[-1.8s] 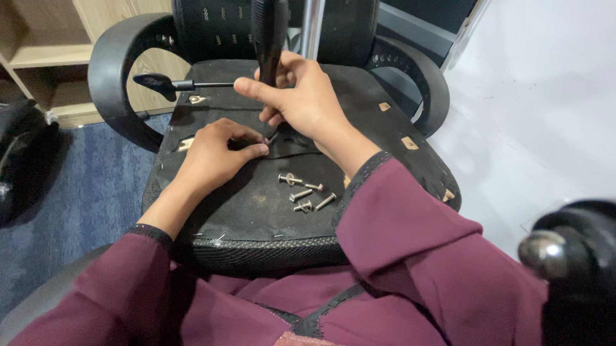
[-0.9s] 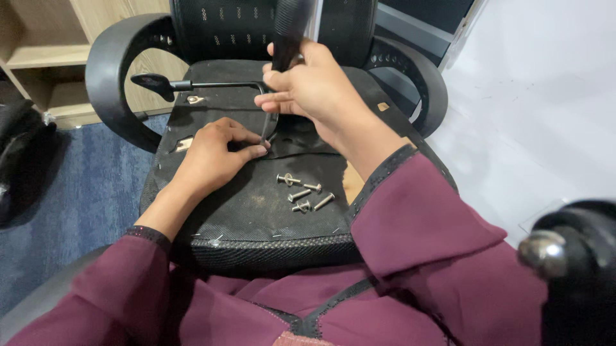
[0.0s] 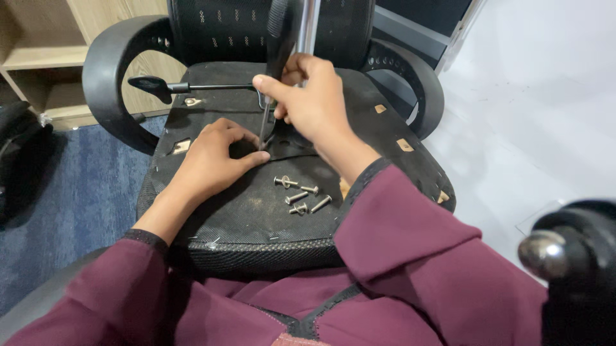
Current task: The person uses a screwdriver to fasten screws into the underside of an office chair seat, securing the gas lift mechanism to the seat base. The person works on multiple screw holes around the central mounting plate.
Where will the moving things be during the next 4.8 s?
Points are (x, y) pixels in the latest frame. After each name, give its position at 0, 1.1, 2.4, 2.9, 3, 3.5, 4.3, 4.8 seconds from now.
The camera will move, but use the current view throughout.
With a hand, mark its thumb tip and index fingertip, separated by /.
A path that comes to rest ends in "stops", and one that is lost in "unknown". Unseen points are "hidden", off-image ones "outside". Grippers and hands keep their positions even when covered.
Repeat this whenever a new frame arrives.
black-handled screwdriver: (275, 65) (268, 54) (289, 72) (259, 68) (271, 68) (358, 113) (343, 130) (344, 132)
right hand: (259, 83)/(277, 81) (257, 70)/(265, 69) (265, 85)/(276, 72) (245, 88)/(271, 93) (256, 83)/(273, 87) (356, 97)/(348, 110) (337, 114)/(345, 136) (337, 114)/(343, 136)

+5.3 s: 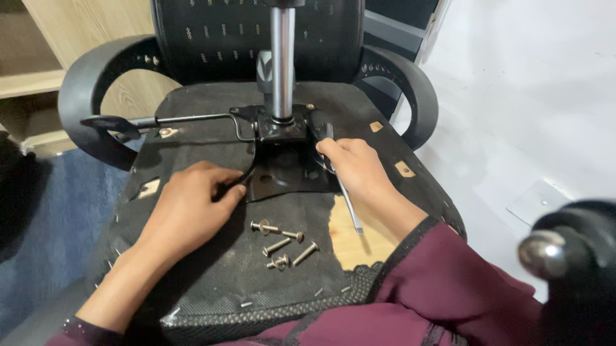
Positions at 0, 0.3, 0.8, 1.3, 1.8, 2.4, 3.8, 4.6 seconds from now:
black-handled screwdriver: (333, 161) (337, 156) (295, 106) (239, 102) (227, 99) (226, 97) (233, 103) (231, 108)
silver screw with washer: hidden (238, 193) (238, 193) (236, 195) (237, 196) (236, 193) (239, 197) (255, 196)
left hand: (240, 190)/(237, 175) (221, 171)/(230, 154) (227, 168)/(235, 161) (233, 171)/(236, 159) (233, 171)/(237, 159) (238, 170)/(241, 154) (236, 166)/(244, 156) (248, 174)/(242, 172)
right hand: (322, 145)/(332, 169) (331, 143)/(333, 167) (290, 100)/(285, 112) (228, 99)/(230, 101) (214, 110)/(230, 116) (205, 111)/(210, 93) (231, 50)/(244, 33) (216, 64)/(223, 4)

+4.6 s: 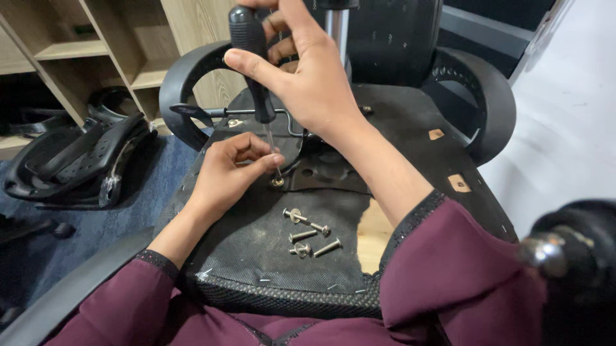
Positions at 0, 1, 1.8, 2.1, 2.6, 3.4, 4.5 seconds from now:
black-handled screwdriver: (261, 99) (267, 99) (274, 101) (269, 99) (273, 99) (277, 100) (301, 104)
left hand: (276, 161)/(273, 158) (276, 159)/(272, 157) (279, 158)/(276, 156) (276, 156)/(279, 152) (278, 157)/(282, 153) (278, 155)/(284, 153) (289, 163)/(279, 159)
right hand: (242, 60)/(252, 7) (262, 52)/(243, 9) (248, 62)/(255, 12) (259, 47)/(258, 9) (261, 51)/outside (246, 48)/(248, 7) (286, 60)/(326, 21)

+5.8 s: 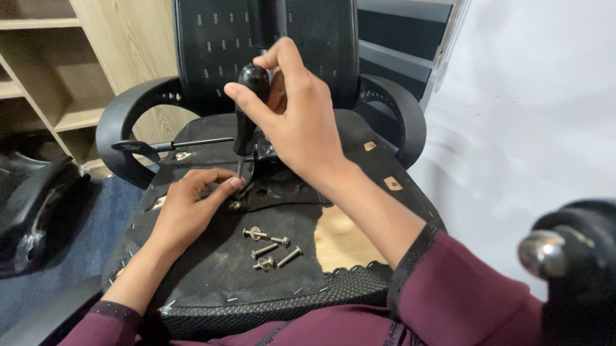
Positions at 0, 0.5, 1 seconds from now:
black-handled screwdriver: (244, 135) (239, 131) (230, 135)
right hand: (227, 88)/(260, 75) (238, 85)/(242, 57) (229, 88)/(213, 40)

